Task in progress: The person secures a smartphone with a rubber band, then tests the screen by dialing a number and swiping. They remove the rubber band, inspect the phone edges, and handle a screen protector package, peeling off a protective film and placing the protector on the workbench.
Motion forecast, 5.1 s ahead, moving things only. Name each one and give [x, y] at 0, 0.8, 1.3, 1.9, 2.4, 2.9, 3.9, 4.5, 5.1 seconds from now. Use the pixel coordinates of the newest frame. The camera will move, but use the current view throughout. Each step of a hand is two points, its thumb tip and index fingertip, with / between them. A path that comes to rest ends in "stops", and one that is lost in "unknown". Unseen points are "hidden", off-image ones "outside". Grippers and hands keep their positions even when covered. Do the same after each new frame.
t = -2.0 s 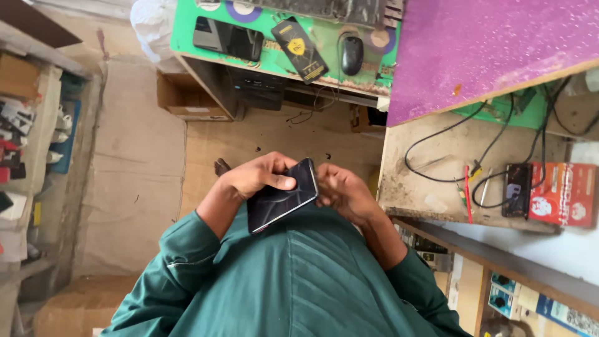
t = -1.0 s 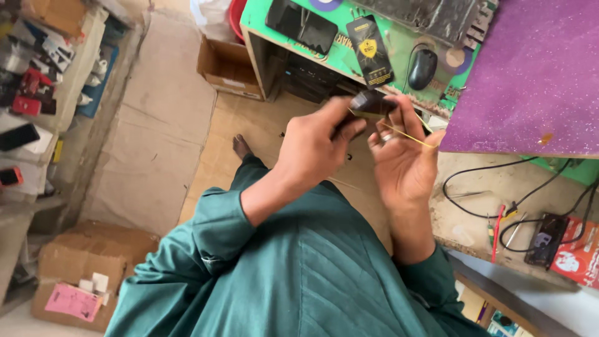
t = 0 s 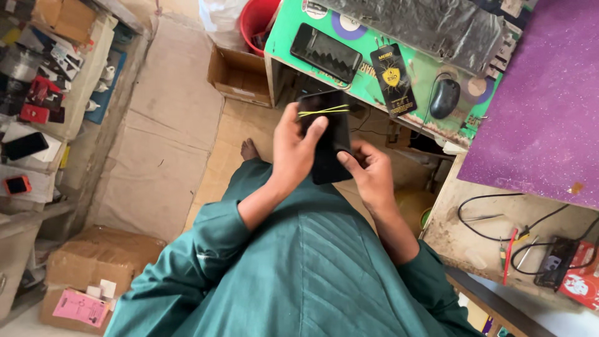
red-backed smartphone: [328, 137] [275, 131] [266, 99] [304, 53] [304, 56] [305, 66] [322, 111] [388, 238] [382, 283]
yellow rubber band: [324, 111] [257, 157] [247, 126] [287, 80] [287, 82] [289, 88] [304, 144] [354, 263] [347, 284]
yellow rubber band: hidden hidden hidden hidden hidden [336, 97] [413, 139] [416, 183] [419, 227]
black phone display panel: [326, 53] [320, 50] [337, 43] [335, 50] stops
left hand: [326, 120]/[318, 107] [266, 124]/[273, 119] [258, 86]/[272, 87] [296, 37]/[308, 42] [298, 41]/[308, 48] [300, 50]/[308, 55] [314, 93]/[326, 101] [387, 235]/[393, 199] [400, 273]/[403, 266]
right hand: [341, 156]/[340, 150] [329, 80]/[339, 34] [343, 66]/[347, 23] [331, 71]/[343, 37] [317, 65]/[320, 69] [333, 97]/[335, 96] [418, 146]/[415, 143] [403, 217]/[404, 216] [473, 194]/[437, 209]

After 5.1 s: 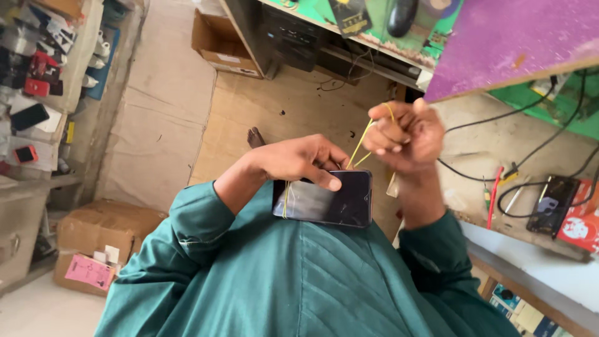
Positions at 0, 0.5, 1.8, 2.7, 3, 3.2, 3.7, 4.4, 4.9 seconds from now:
red-backed smartphone: [323, 198] [380, 145] [348, 148] [259, 83] [190, 63] [160, 64] [78, 61] [30, 74] [39, 62]
yellow rubber band: [285, 198] [348, 180] hidden hidden [188, 111] [160, 106] [94, 98] [62, 96] [72, 83]
yellow rubber band: [365, 140] [425, 126] [359, 143] [261, 81] [187, 29] [149, 18] [55, 26] outside [3, 42]
left hand: [339, 184]/[348, 181] [383, 119]/[392, 111] [346, 146]/[355, 110] [229, 106]/[226, 78] [165, 38]/[182, 32] [140, 34]/[163, 36] [55, 43]/[79, 39] outside outside/[7, 54]
right hand: [421, 98]/[379, 116] [456, 170]/[473, 154] [411, 137]/[390, 127] [285, 74]/[284, 63] [223, 47]/[226, 7] [165, 26]/outside outside [25, 43]/[23, 52] [47, 29]/[31, 47]

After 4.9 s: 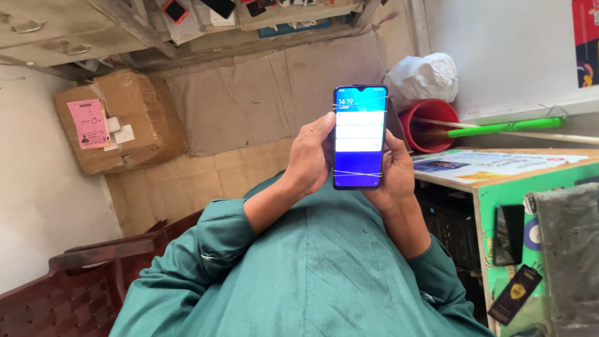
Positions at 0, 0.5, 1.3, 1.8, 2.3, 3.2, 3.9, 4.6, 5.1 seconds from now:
red-backed smartphone: [359, 138] [376, 142] [295, 93] outside outside [93, 10] outside stops
yellow rubber band: [358, 173] [373, 179] [310, 113] outside outside hidden hidden hidden hidden
yellow rubber band: [360, 104] [379, 109] [274, 69] outside outside outside hidden hidden hidden
wooden drawer: hidden hidden outside outside [44, 2] [60, 42] [74, 48] [39, 6] [52, 3]
left hand: [329, 115]/[353, 114] [346, 119]/[372, 123] [232, 89]/[243, 95] [118, 12]/[129, 17] outside outside outside/[10, 8] outside outside/[40, 0]
right hand: [390, 131]/[365, 120] [413, 137]/[388, 124] [311, 97]/[282, 101] outside outside [82, 27]/outside outside [131, 29]/[128, 8] [212, 32]/[216, 28]

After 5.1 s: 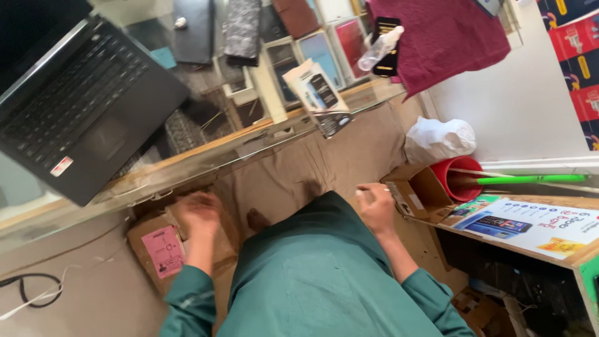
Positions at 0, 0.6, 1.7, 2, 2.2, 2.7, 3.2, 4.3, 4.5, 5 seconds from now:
blue smartphone: [489, 5] [489, 5] [465, 5] [494, 9] outside outside outside outside outside outside
left hand: [178, 188]/[192, 189] [389, 122]/[386, 121] [424, 75]/[416, 63] [432, 59]/[427, 55] [450, 40]/[449, 40] [491, 4]/[513, 26] outside [458, 5]/outside [452, 3]/outside outside
right hand: [360, 193]/[360, 188] [396, 60]/[410, 43] [440, 51]/[461, 19] [483, 30]/[453, 41] [523, 19]/[477, 32] [550, 37]/outside [558, 21]/outside outside outside [507, 15]/outside

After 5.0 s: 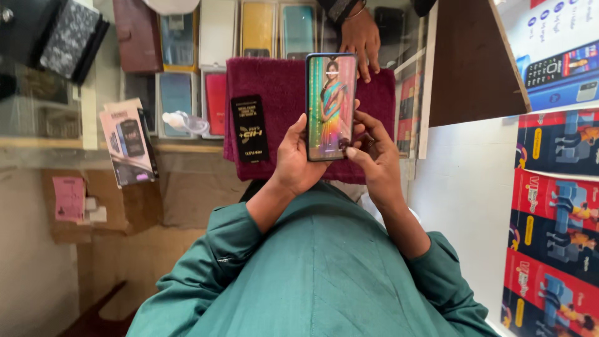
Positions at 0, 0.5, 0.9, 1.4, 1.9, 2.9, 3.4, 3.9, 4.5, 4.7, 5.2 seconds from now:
blue smartphone: [330, 107] [329, 117] [321, 98] [318, 93] [314, 90] [310, 86] [314, 92] [313, 96] [312, 94] [315, 95] [318, 97]
left hand: [302, 114]/[341, 101] [301, 127]/[331, 117] [306, 117]/[313, 91] [297, 116]/[311, 82] [305, 102]/[308, 80] [301, 114]/[300, 74] [307, 120]/[305, 81] [304, 130]/[302, 84] [288, 120]/[305, 80] [286, 118]/[308, 81] [293, 119]/[313, 83]
right hand: [348, 151]/[355, 113] [359, 140]/[351, 125] [350, 110]/[347, 91] [340, 118]/[335, 82] [321, 104]/[320, 84] [332, 99]/[323, 68] [334, 110]/[324, 72] [332, 117]/[326, 75] [346, 109]/[329, 76] [350, 112]/[332, 77] [338, 133]/[333, 81]

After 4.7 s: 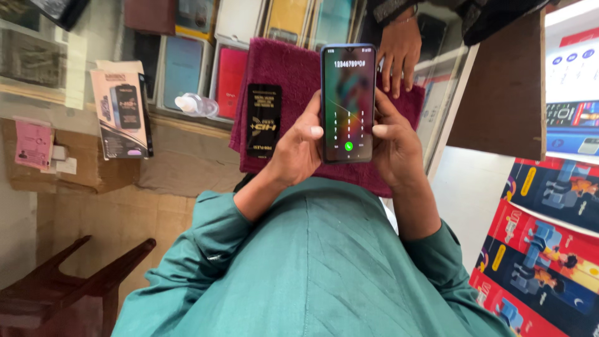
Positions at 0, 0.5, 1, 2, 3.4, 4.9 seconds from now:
blue smartphone: [348, 103] [350, 106] [349, 102] [353, 109] [304, 84] [326, 92]
left hand: [318, 127]/[344, 87] [324, 129]/[349, 90] [321, 126]/[344, 85] [329, 128]/[351, 90] [289, 100]/[294, 67] [290, 105]/[316, 73]
right hand: [381, 130]/[366, 84] [363, 148]/[366, 88] [366, 153]/[369, 83] [373, 142]/[372, 87] [355, 128]/[358, 113] [328, 159]/[334, 120]

